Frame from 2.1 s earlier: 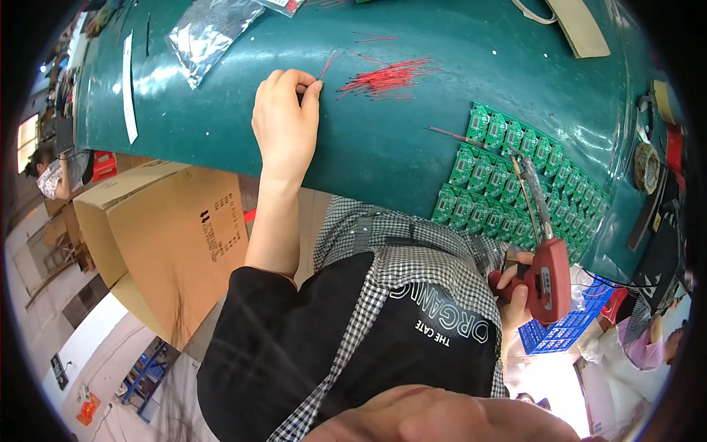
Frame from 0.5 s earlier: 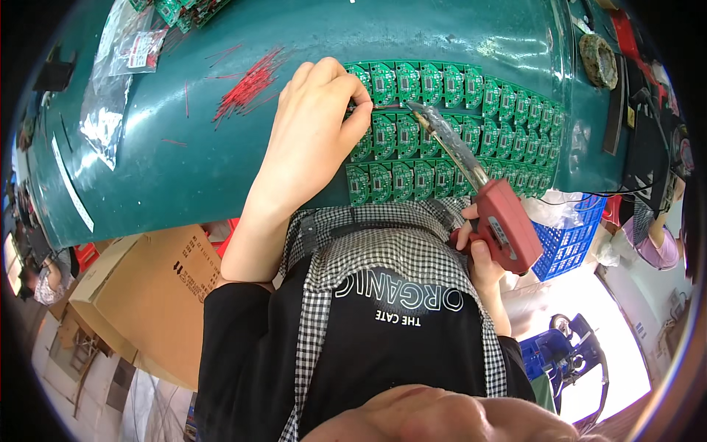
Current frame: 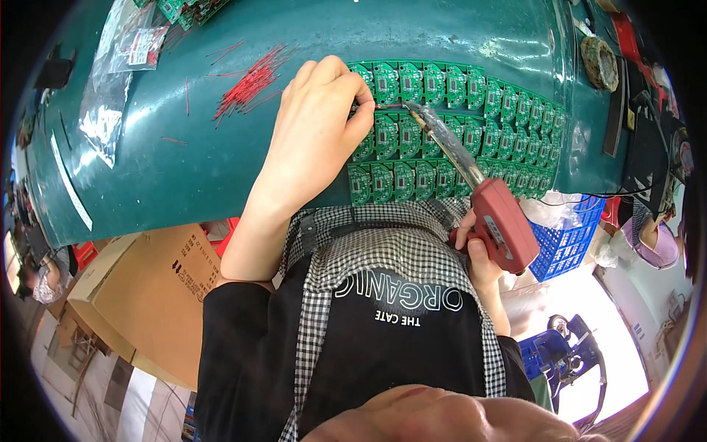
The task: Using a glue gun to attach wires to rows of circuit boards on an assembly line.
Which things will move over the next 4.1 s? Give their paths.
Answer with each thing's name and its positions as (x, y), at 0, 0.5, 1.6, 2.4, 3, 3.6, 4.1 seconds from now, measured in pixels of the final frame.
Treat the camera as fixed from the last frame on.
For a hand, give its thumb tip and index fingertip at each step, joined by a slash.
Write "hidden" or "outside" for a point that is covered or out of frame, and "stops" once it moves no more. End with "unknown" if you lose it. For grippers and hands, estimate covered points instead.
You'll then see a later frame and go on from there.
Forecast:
red soldering gun: (499, 215) (500, 219) (510, 220) (503, 219) (514, 220) (505, 220) (503, 218)
right hand: (465, 247)/(476, 205) (466, 249)/(485, 196) (473, 248)/(489, 197) (470, 249)/(480, 200) (483, 248)/(494, 199) (473, 249)/(483, 204) (473, 245)/(472, 213)

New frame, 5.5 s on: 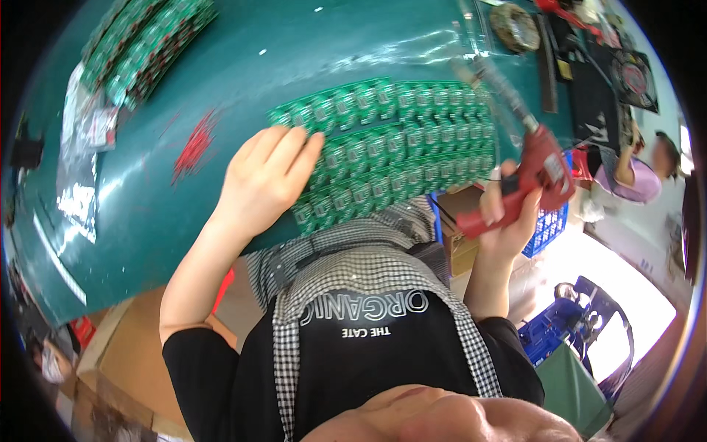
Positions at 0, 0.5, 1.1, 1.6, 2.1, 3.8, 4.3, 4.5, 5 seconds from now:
red soldering gun: (541, 164) (556, 134) (559, 173) (489, 153) (484, 159) hidden (487, 154) (487, 155) (496, 160)
short red wire: (147, 168) (147, 168) (279, 177) (398, 194) (403, 189) (405, 185) (408, 186) (406, 185) (365, 152)
left hand: (302, 163)/(317, 140) (145, 162)/(142, 164) (248, 187)/(242, 181) (383, 212)/(376, 206) (398, 199)/(401, 199) (406, 195)/(403, 192) (405, 196)/(404, 192) (405, 196)/(403, 193) (356, 166)/(352, 161)
right hand: (541, 192)/(522, 150) (572, 138)/(560, 108) (530, 196)/(533, 155) (424, 198)/(457, 153) (415, 200)/(446, 157) unknown

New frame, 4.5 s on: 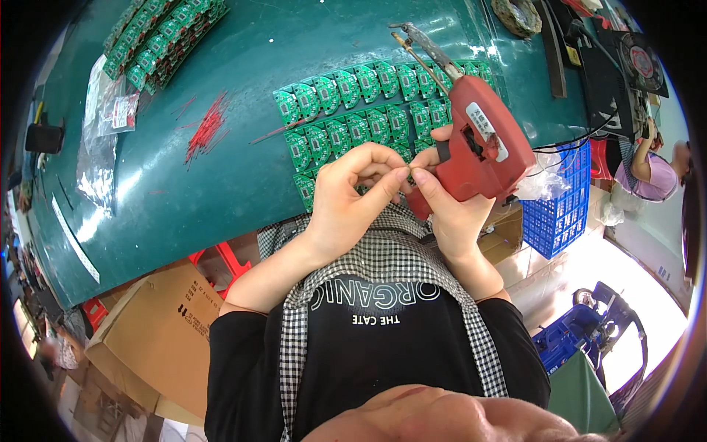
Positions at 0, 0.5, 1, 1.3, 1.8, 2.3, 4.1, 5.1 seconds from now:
red soldering gun: (484, 128) (495, 134) (491, 185) (487, 185) (473, 192) (473, 191) (477, 187) (494, 180)
short red wire: (410, 167) (371, 137) (337, 114) (338, 115) (338, 116) (338, 117) hidden (325, 121)
left hand: (403, 172)/(402, 169) (355, 143)/(350, 138) (334, 112)/(328, 110) (333, 113)/(327, 110) (333, 114)/(327, 113) (333, 115)/(327, 113) (333, 111)/(325, 111) (179, 118)/(173, 117)
right hand: (415, 174)/(443, 131) (433, 174)/(463, 131) (459, 218)/(462, 174) (456, 218)/(456, 178) (443, 220)/(451, 181) (439, 229)/(449, 181) (448, 219)/(446, 180) (470, 207)/(469, 173)

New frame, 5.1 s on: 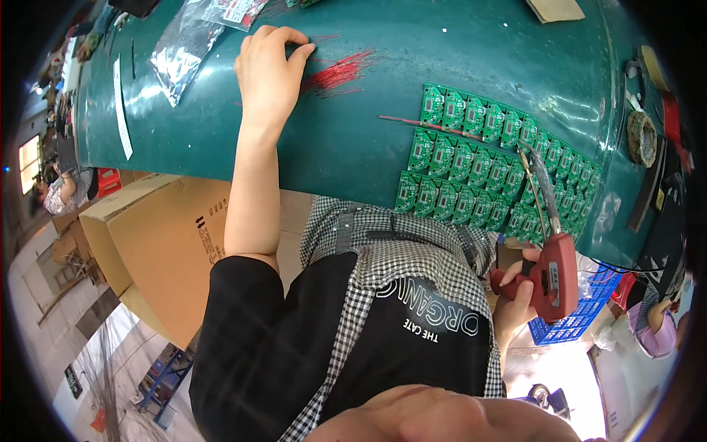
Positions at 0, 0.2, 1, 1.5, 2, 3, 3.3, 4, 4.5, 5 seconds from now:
short red wire: (324, 39) (324, 38) (479, 140) (483, 142) (484, 141) (484, 140) (484, 140) (475, 137) (469, 136) (469, 136)
short red wire: hidden hidden hidden hidden hidden hidden hidden hidden (314, 39) (471, 119)
left hand: (306, 44)/(300, 40) (307, 42)/(302, 39) (466, 137)/(465, 133) stops
right hand: (527, 282)/(538, 251) (529, 285)/(540, 252) (522, 287)/(535, 252) (522, 284)/(532, 248) (516, 284)/(529, 248) (507, 285)/(525, 247) (507, 287)/(526, 251) (530, 286)/(540, 257) stops

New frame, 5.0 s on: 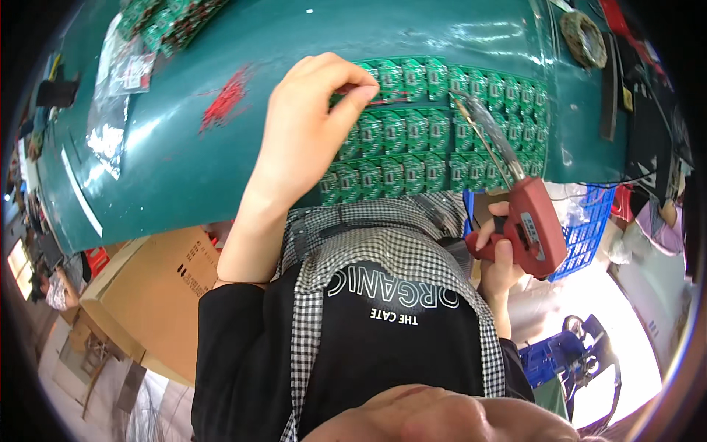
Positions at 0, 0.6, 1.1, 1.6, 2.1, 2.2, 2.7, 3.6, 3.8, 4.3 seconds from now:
red soldering gun: (534, 218) (525, 218) (530, 218) (525, 219) (517, 219) (517, 219) (518, 221) (541, 221) stops
short red wire: (362, 86) (425, 99) (425, 96) (427, 99) (426, 96) (425, 96) (426, 97) (386, 105) stops
left hand: (367, 92)/(362, 87) (398, 100)/(392, 97) (399, 103)/(394, 99) (401, 101)/(394, 99) (400, 100)/(394, 98) (400, 101)/(394, 98) (401, 100)/(394, 98) (322, 87)/(316, 87) (198, 112)/(195, 110) (171, 154)/(167, 151)
right hand: (502, 242)/(516, 198) (496, 239)/(500, 197) (501, 239)/(505, 198) (494, 238)/(500, 197) (479, 242)/(492, 208) (477, 242)/(491, 206) (478, 244)/(492, 209) (507, 236)/(518, 203) stops

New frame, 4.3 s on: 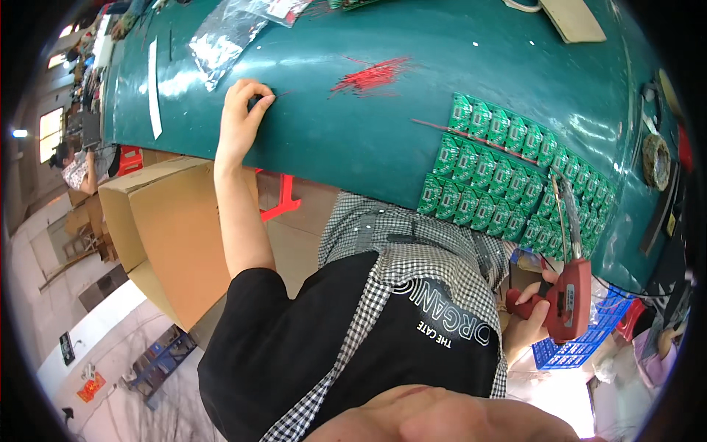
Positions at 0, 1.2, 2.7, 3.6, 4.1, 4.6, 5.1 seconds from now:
red soldering gun: (571, 295) (562, 293) (555, 296) (560, 296) (575, 302) stops
short red wire: (272, 99) (535, 165) (529, 164) (523, 160) stops
short red wire: (350, 59) (350, 59) (350, 59) hidden hidden (315, 59) (512, 148)
left hand: (268, 100)/(265, 95) (510, 151)/(526, 134) (512, 150)/(531, 131) (511, 149)/(532, 126) (429, 82)/(429, 72) (301, 63)/(300, 60) (483, 135)/(497, 111)
right hand: (544, 298)/(559, 271) (536, 302)/(546, 271) (523, 303)/(538, 274) (527, 305)/(545, 274) (553, 307)/(565, 282) (551, 306)/(564, 280) (547, 305)/(564, 276)

